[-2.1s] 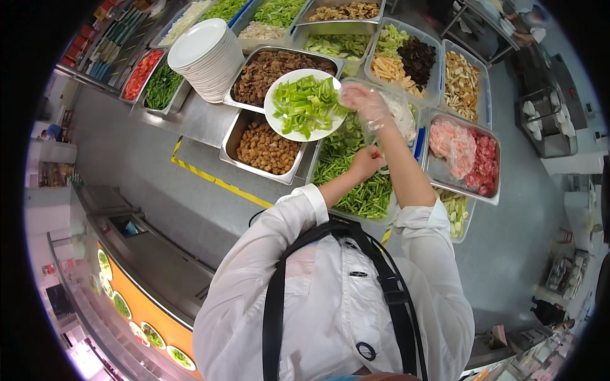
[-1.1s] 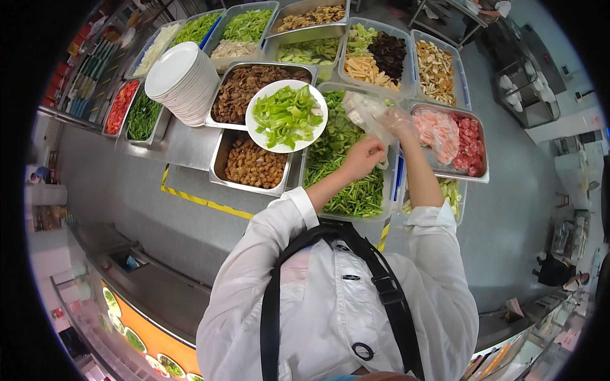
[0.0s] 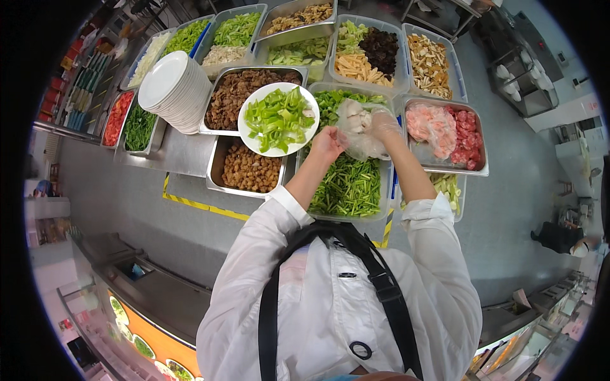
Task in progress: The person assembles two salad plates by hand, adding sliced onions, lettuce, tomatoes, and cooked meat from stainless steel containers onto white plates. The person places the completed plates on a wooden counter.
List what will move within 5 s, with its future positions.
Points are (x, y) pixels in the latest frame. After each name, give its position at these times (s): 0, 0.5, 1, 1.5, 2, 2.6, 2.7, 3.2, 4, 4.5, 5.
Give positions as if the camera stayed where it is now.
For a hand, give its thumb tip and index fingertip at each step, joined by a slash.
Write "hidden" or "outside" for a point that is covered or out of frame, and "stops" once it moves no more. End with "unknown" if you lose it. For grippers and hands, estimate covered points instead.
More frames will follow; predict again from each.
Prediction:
clear plastic bag of pale pork slices: (362, 129) (363, 131) (363, 132) (358, 138) (362, 135) (361, 135) (361, 135) (361, 135) (358, 140) stops
clear plastic bag of pink meat: (432, 129) (432, 129) (432, 129) (432, 129) (433, 128) (459, 112) (459, 110) (423, 124) stops
left hand: (333, 128)/(335, 130) (338, 133)/(340, 136) (332, 134)/(334, 136) (328, 134)/(332, 135) (330, 140)/(333, 143) (329, 138)/(332, 141) (329, 138)/(331, 141) (327, 138)/(330, 140) (324, 138)/(327, 139) (342, 137)/(346, 141) (347, 143)/(343, 141)
right hand: (365, 130)/(374, 121) (363, 132)/(370, 121) (351, 127)/(356, 116) (350, 131)/(351, 126) (457, 121)/(457, 119) (495, 87)/(491, 88) (493, 88)/(491, 90) (426, 104)/(434, 101) (356, 131)/(365, 130) (351, 145)/(355, 144) (360, 146)/(356, 145)

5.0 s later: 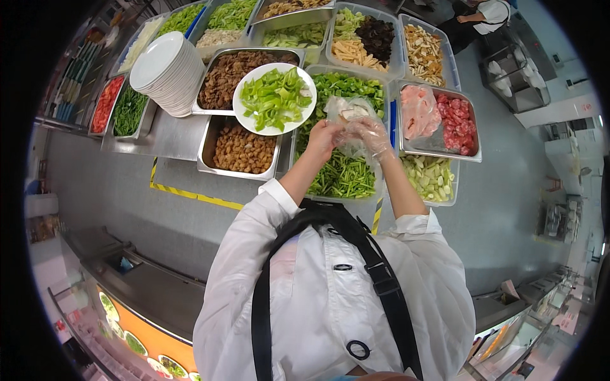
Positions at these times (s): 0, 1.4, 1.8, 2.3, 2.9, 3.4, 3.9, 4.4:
pale pork belly slice: hidden hidden (347, 123) (344, 126) (322, 87) (293, 93) stops
left hand: (339, 123)/(336, 122) (334, 129)/(333, 127) (329, 124)/(333, 122) (328, 124)/(331, 123) (324, 134)/(328, 137) (320, 135)/(325, 138) (319, 130)/(322, 132) (316, 129)/(319, 131)
right hand: (353, 126)/(349, 125) (341, 136)/(344, 133) (366, 123)/(363, 122) (341, 125)/(346, 124) (321, 88)/(328, 87) (344, 75)/(343, 81) (338, 119)/(350, 115) (341, 121)/(354, 115)

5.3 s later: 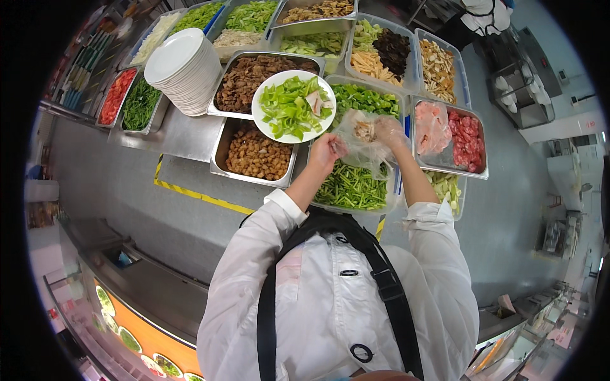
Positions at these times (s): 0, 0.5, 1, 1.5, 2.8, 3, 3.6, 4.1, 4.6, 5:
small bunch of pork belly slices: hidden hidden (395, 121) (370, 114) (344, 87) (319, 85) (361, 132) (321, 89) (321, 94) (320, 89)
left hand: (332, 134)/(334, 139) (335, 134)/(338, 138) (335, 130)/(336, 134) (345, 131)/(346, 134) (346, 145)/(347, 143) (341, 146)/(338, 135) (335, 106)/(335, 98) (308, 79)/(301, 78) (311, 81)/(306, 79) (315, 81)/(314, 78)
right hand: (375, 123)/(377, 125) (354, 127)/(362, 126) (395, 119)/(391, 115) (374, 119)/(372, 109) (341, 86)/(343, 90) (321, 81)/(326, 84) (364, 135)/(365, 136) (329, 97)/(329, 101) (323, 100)/(327, 96) (322, 95)/(326, 93)

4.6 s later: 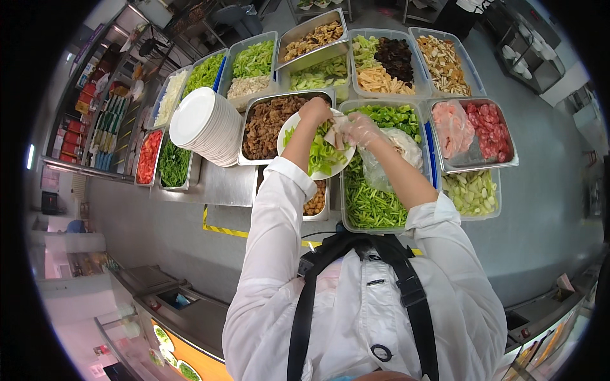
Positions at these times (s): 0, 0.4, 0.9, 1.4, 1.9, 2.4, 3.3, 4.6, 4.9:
small bunch of pork belly slices: (340, 122) (337, 119) (337, 118) (332, 114) (329, 120) (343, 121) (327, 151) stops
left hand: (328, 112)/(323, 111) (330, 113)/(329, 110) (336, 114)/(335, 114) (305, 113)/(306, 111) (311, 120)/(309, 118) (343, 133)/(335, 127) (309, 156)/(306, 153) (384, 165)/(385, 166) (380, 167)/(379, 168)
right hand: (343, 129)/(346, 123) (341, 124)/(345, 121) (339, 115)/(342, 120) (352, 112)/(349, 113) (337, 108)/(336, 115) (351, 117)/(346, 119) (328, 152)/(333, 149) (402, 145)/(406, 141) (394, 144)/(401, 141)

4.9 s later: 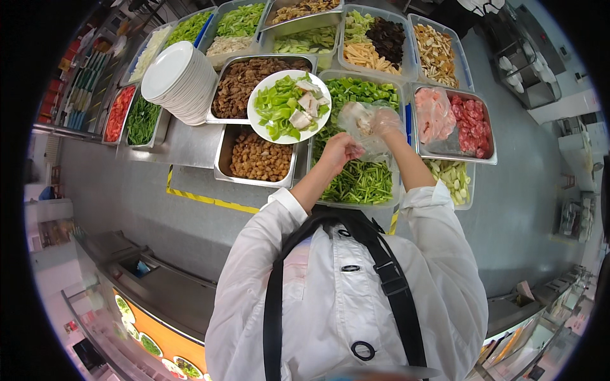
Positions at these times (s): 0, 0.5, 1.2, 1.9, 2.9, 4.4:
small bunch of pork belly slices: hidden (386, 113) (365, 125) (364, 130) (348, 106) (324, 95)
right hand: (369, 120)/(377, 119) (391, 114)/(384, 106) (366, 130)/(368, 126) (369, 133)/(367, 138) (356, 111)/(356, 107) (323, 99)/(328, 96)

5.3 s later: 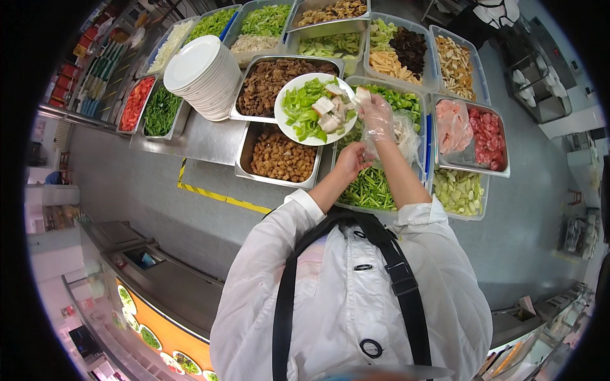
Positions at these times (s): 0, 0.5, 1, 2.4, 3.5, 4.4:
small bunch of pork belly slices: (362, 96) (369, 99) (366, 97) (339, 108) stops
left hand: (362, 143)/(365, 146) (366, 145)/(367, 149) (365, 146)/(368, 149) (364, 131)/(365, 134) (361, 132)/(363, 133) (364, 134)/(360, 132)
right hand: (363, 101)/(362, 100) (370, 105)/(367, 106) (368, 103)/(366, 100) (378, 128)/(381, 126) (380, 138)/(376, 123) (374, 135)/(374, 129)

